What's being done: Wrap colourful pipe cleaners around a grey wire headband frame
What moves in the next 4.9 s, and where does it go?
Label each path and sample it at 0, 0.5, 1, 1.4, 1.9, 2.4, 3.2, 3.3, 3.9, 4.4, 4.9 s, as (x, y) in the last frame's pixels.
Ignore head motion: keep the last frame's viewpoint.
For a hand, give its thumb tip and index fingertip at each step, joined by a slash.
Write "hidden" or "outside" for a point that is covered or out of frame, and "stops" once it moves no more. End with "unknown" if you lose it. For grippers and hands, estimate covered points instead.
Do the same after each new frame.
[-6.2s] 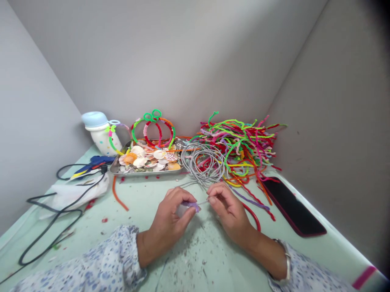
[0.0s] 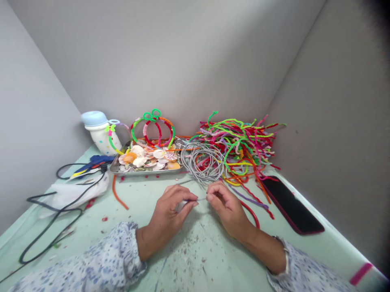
grey wire headband with purple and green wrapping: (202, 199) (202, 199) (203, 200) (201, 203) (204, 199) (204, 203) (204, 178) (200, 174) (197, 175) stops
left hand: (196, 202)/(197, 199) (196, 203)/(198, 198) (196, 202)/(197, 202) (195, 202)/(195, 207) (197, 202)/(198, 206) (201, 207)/(197, 216) (187, 184)/(194, 191) (185, 181)/(193, 188) (186, 174)/(191, 188) (188, 177)/(189, 189) (188, 178)/(186, 187)
right hand: (210, 194)/(209, 198) (210, 194)/(209, 198) (210, 195)/(210, 199) (208, 197)/(208, 201) (211, 193)/(211, 198) (211, 197)/(212, 202) (215, 176)/(209, 175) (211, 177)/(205, 175) (209, 181)/(204, 180) stops

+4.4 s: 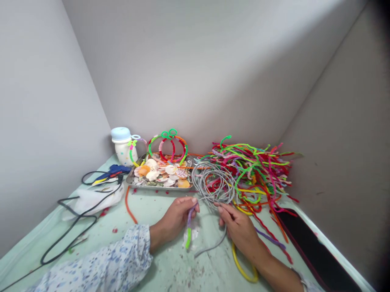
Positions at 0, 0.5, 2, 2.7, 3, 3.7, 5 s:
grey wire headband with purple and green wrapping: (207, 198) (207, 198) (209, 194) (214, 184) (209, 196) stops
left hand: (198, 199)/(199, 211) (199, 200)/(196, 209) (193, 191)/(201, 202) (198, 200)/(200, 202) (193, 192)/(199, 201) (196, 197)/(193, 205) (194, 198)/(192, 204)
right hand: (220, 206)/(213, 203) (219, 206)/(212, 203) (222, 202)/(217, 202) (228, 196)/(222, 197) (220, 203)/(214, 205) (221, 204)/(216, 204) (240, 174)/(236, 175)

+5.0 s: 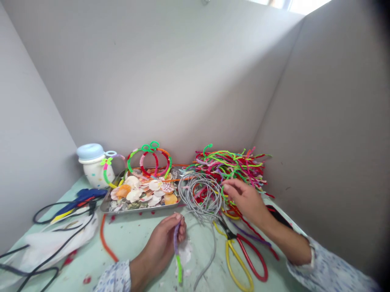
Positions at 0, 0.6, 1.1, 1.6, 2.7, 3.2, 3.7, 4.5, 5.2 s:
left hand: (184, 217)/(182, 225) (182, 219)/(181, 225) (184, 219)/(182, 224) (184, 220)/(183, 226) (185, 219)/(184, 226) (184, 217)/(183, 224) (184, 214)/(185, 225) (189, 219)/(189, 230) (217, 166)/(224, 155)
right hand: (226, 185)/(221, 186) (229, 150)/(227, 149) (229, 150)/(227, 154) (233, 143)/(232, 146) (232, 143)/(235, 146) (233, 147)/(233, 152) (231, 147)/(239, 153) (232, 147)/(236, 150) (228, 161)/(235, 171)

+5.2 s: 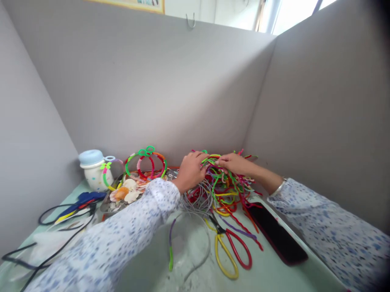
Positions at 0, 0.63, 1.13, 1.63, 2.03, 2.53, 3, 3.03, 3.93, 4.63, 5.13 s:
pale pink pipe cleaner: hidden hidden hidden hidden (223, 149) (237, 127) (201, 194) (198, 197) (178, 234) (177, 237) (187, 227)
right hand: (215, 162)/(222, 171) (223, 156)/(221, 158) (219, 155)/(215, 152) (207, 164)/(205, 166) (233, 130)/(232, 132) (259, 106)/(260, 111) (211, 156)/(212, 160) (210, 159)/(211, 164) (194, 196)/(196, 203) (196, 196)/(197, 203) (211, 185)/(212, 192)

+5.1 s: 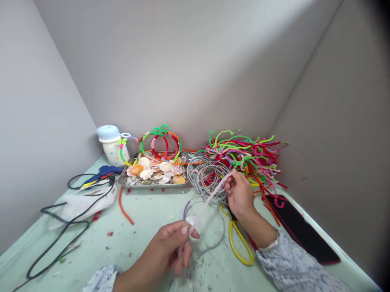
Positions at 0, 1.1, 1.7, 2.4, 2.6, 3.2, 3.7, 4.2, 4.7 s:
pale pink pipe cleaner: (204, 208) (216, 206) (219, 208) (221, 207) (224, 209) (209, 186) (203, 191) (230, 178) (228, 185)
left hand: (190, 224)/(197, 239) (199, 236)/(206, 253) (205, 250)/(211, 269) (200, 246)/(199, 277) (200, 248)/(195, 284) (189, 226)/(191, 252) (192, 231)/(195, 256) (183, 199)/(181, 199) (195, 202)/(195, 208)
right hand: (232, 169)/(232, 177) (240, 161)/(244, 166) (239, 158)/(241, 164) (242, 156)/(245, 164) (245, 156)/(247, 163) (236, 158)/(239, 153) (190, 227)/(190, 231) (204, 200)/(204, 199) (203, 205)/(203, 204)

